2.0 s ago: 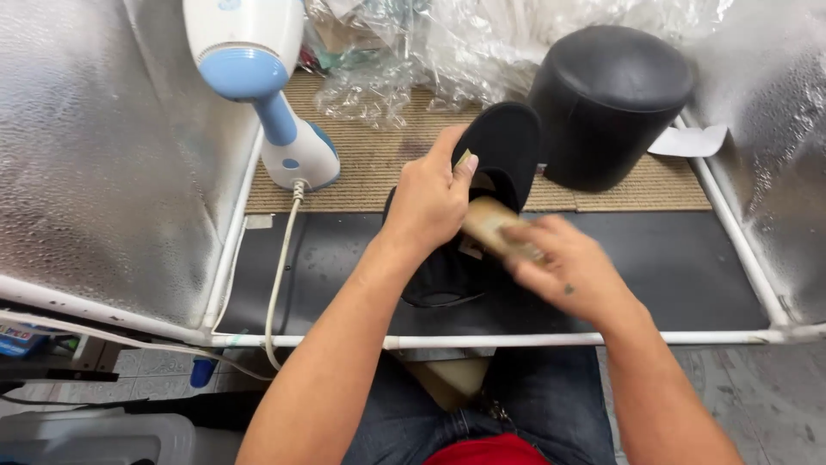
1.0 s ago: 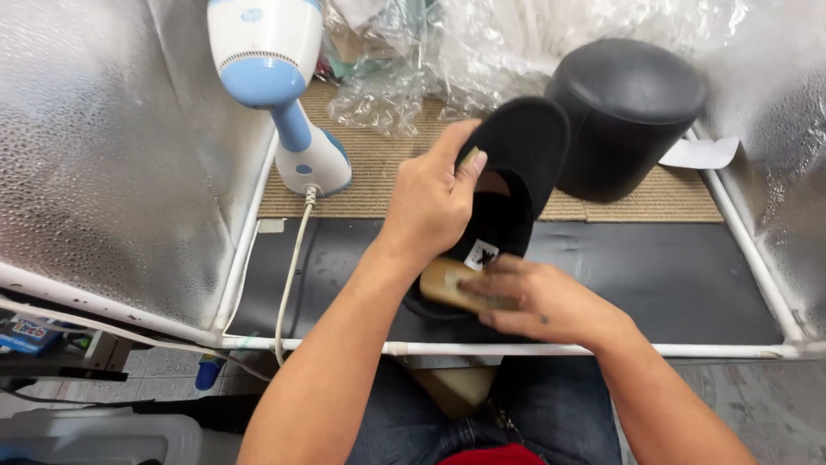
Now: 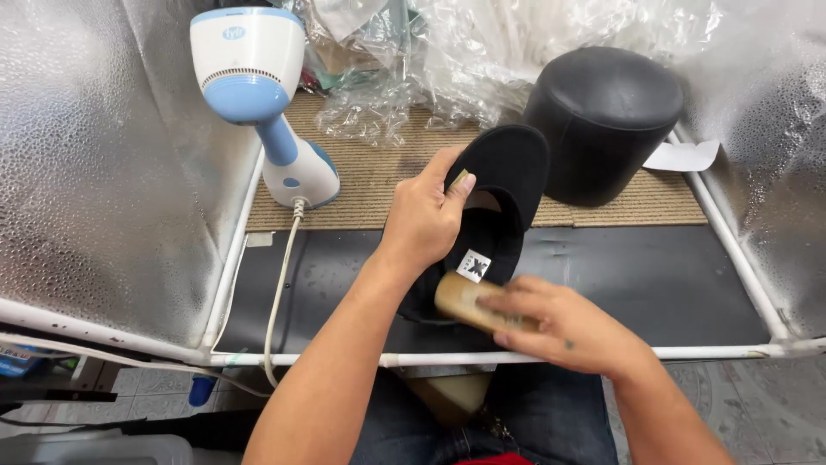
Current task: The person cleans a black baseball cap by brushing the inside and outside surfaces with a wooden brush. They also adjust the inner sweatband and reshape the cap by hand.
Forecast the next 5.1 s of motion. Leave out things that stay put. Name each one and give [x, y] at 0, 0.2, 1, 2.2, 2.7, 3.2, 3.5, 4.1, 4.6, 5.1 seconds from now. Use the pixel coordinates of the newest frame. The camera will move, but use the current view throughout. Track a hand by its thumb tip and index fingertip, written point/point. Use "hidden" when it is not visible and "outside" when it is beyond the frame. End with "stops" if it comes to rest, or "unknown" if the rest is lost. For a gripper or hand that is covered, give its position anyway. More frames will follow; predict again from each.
black baseball cap: [488, 226] [490, 222] [483, 234] [478, 222] [485, 229] [473, 225] [438, 186] [428, 271] [416, 278] [416, 263]
wooden bristle brush: [484, 305] [488, 235] [457, 292] [502, 259] [460, 278] [454, 270] [523, 249] [449, 275] [489, 236] [444, 286]
left hand: [467, 176]/[476, 151] [477, 182]/[484, 159] [458, 176]/[463, 154] [468, 186]/[474, 162] [462, 182]/[463, 160] [444, 183]/[448, 165] [382, 188]/[370, 171] [389, 342]/[383, 315] [372, 341]/[365, 318] [385, 341]/[371, 314]
right hand: [492, 341]/[480, 309] [487, 268]/[485, 232] [470, 322]/[459, 297] [508, 296]/[506, 265] [478, 300]/[467, 276] [463, 302]/[464, 282] [556, 267]/[537, 233] [462, 300]/[455, 273] [493, 264]/[489, 239] [461, 321]/[450, 290]

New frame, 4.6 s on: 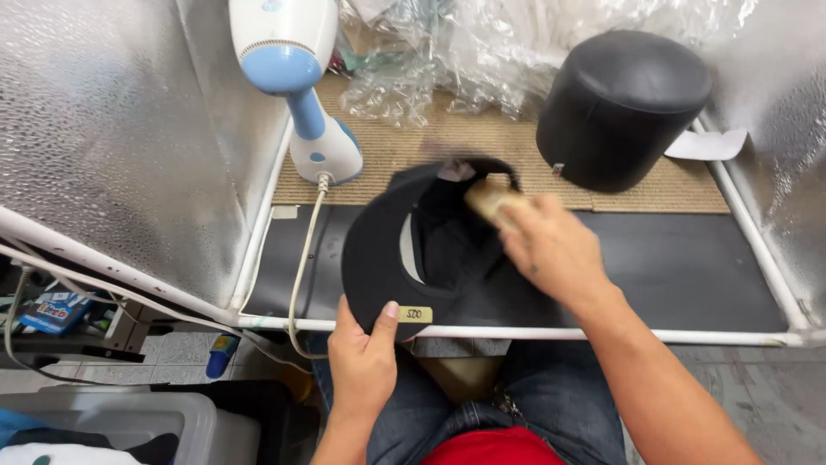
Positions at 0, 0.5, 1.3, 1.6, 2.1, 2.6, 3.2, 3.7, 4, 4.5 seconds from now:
black baseball cap: [432, 245] [433, 232] [453, 213] [476, 205] [462, 208] [476, 211] [487, 221] [473, 212] [478, 215] [490, 218]
wooden bristle brush: [503, 209] [459, 256] [519, 184] [466, 232] [494, 230] [485, 238] [493, 218] [482, 252] [481, 252] [464, 220]
left hand: [390, 304]/[382, 283] [401, 305]/[388, 281] [394, 241]/[388, 246] [435, 259]/[436, 245] [435, 265]/[430, 250] [441, 266]/[434, 250] [435, 277]/[433, 272] [428, 274]/[420, 278] [427, 274]/[423, 288] [433, 279]/[428, 295]
right hand: [507, 236]/[503, 212] [474, 289]/[464, 261] [524, 210]/[532, 183] [484, 243]/[470, 208] [500, 257]/[486, 230] [492, 275]/[487, 244] [496, 239]/[495, 217] [492, 285]/[489, 256] [488, 285]/[486, 256] [465, 253]/[469, 237]

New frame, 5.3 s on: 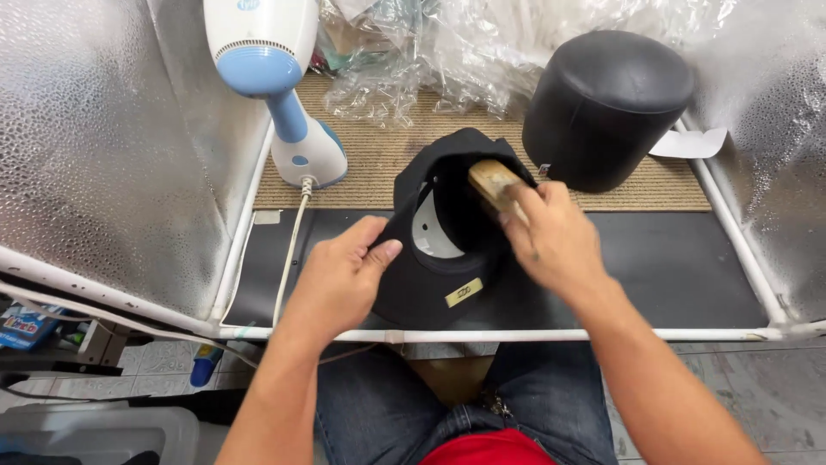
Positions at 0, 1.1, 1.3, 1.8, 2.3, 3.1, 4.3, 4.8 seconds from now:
black baseball cap: [452, 230] [447, 222] [439, 232] [441, 253] [435, 248] [432, 248] [432, 248] [428, 259]
wooden bristle brush: [503, 194] [488, 226] [459, 252] [499, 225] [479, 259] [503, 252] [459, 265] [504, 230]
left hand: [392, 242]/[396, 236] [422, 295]/[424, 283] [407, 304]/[413, 291] [393, 314]/[391, 298] [393, 317]/[398, 300] [387, 322]/[385, 303] [387, 325]/[387, 303] [378, 331]/[372, 299]
right hand: [504, 223]/[507, 192] [505, 231]/[498, 210] [467, 271]/[461, 246] [502, 255]/[505, 224] [488, 293]/[484, 262] [510, 282]/[512, 251] [471, 299]/[466, 270] [507, 260]/[511, 232]

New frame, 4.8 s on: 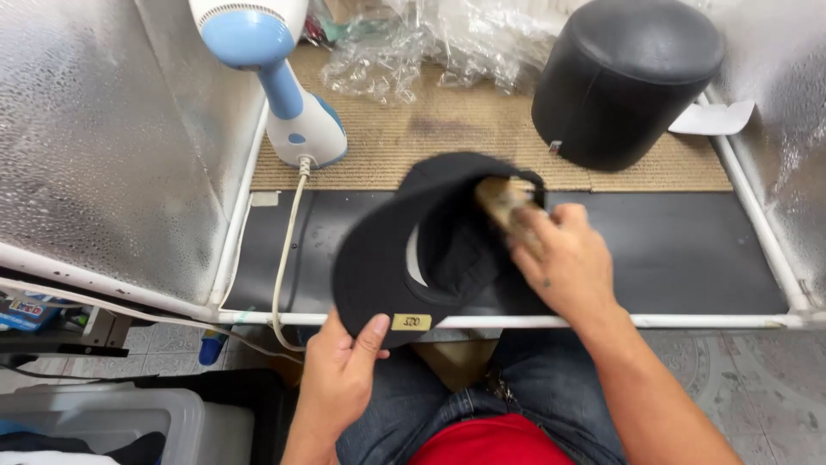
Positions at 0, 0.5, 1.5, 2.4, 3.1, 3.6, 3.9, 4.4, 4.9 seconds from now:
black baseball cap: [432, 245] [431, 199] [431, 157] [464, 166] [463, 179] [488, 181] [492, 181] [493, 187] [499, 196]
wooden bristle brush: [512, 214] [518, 227] [544, 225] [467, 262] [529, 231] [476, 254] [468, 283] [510, 223] [496, 240]
left hand: [380, 321]/[373, 286] [342, 239]/[346, 239] [374, 170]/[365, 155] [415, 142]/[412, 129] [435, 134]/[429, 115] [467, 134]/[470, 104] [469, 132]/[476, 100] [481, 138]/[489, 100] [489, 149]/[496, 118]
right hand: [515, 245]/[520, 216] [523, 253]/[523, 227] [552, 248]/[556, 212] [483, 279]/[468, 256] [539, 251]/[524, 224] [488, 273]/[479, 255] [480, 306]/[470, 288] [517, 260]/[509, 233] [500, 285]/[499, 251]

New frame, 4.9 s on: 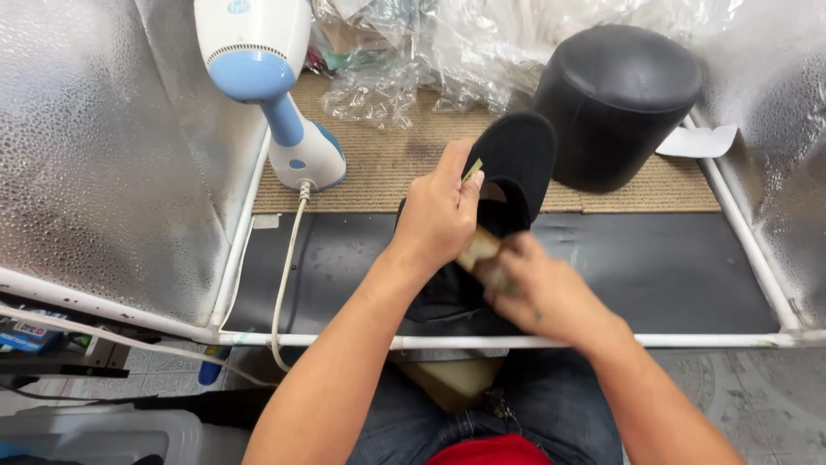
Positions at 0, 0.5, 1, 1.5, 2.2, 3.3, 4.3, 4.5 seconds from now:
black baseball cap: [488, 217] [490, 209] [468, 205] [476, 198] [485, 222] [472, 204] [419, 229] [438, 237]
wooden bristle brush: [488, 258] [464, 287] [493, 228] [450, 282] [478, 312] [475, 228] [468, 246] [512, 197]
left hand: [477, 173]/[484, 144] [470, 172]/[478, 146] [447, 171]/[452, 146] [436, 167]/[440, 140] [463, 177]/[467, 152] [447, 169]/[447, 148] [361, 266]/[329, 260] [372, 314]/[339, 272]
right hand: [492, 302]/[492, 269] [474, 299]/[468, 285] [497, 265]/[500, 236] [457, 306]/[456, 290] [491, 340]/[480, 315] [480, 257]/[473, 233] [478, 276]/[470, 246] [513, 215]/[506, 188]

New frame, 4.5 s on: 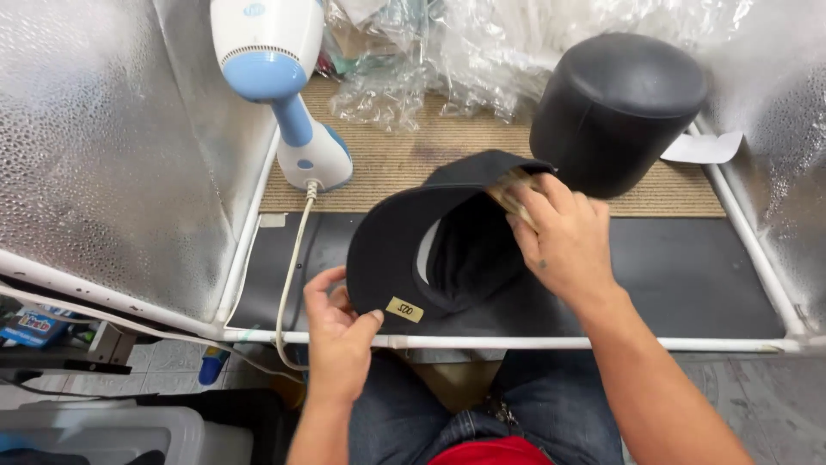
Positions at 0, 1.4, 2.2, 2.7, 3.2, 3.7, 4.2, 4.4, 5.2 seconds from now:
black baseball cap: [445, 239] [466, 223] [479, 228] [489, 225] [474, 228] [477, 222] [476, 239] [469, 229] [448, 216]
wooden bristle brush: [519, 200] [460, 257] [492, 235] [464, 261] [515, 228] [459, 223] [479, 200] [476, 196] [545, 219]
left hand: [378, 314]/[346, 272] [437, 278]/[430, 271] [448, 285]/[437, 274] [449, 283]/[442, 267] [430, 280]/[421, 264] [433, 269]/[433, 255] [433, 266]/[438, 244] [417, 263]/[418, 250] [410, 258]/[422, 266]
right hand: [519, 219]/[514, 191] [467, 275]/[458, 257] [470, 253]/[471, 236] [470, 266]/[458, 246] [526, 259]/[528, 246] [463, 251]/[465, 221] [494, 231]/[498, 202] [480, 223]/[484, 195] [540, 252]/[547, 219]

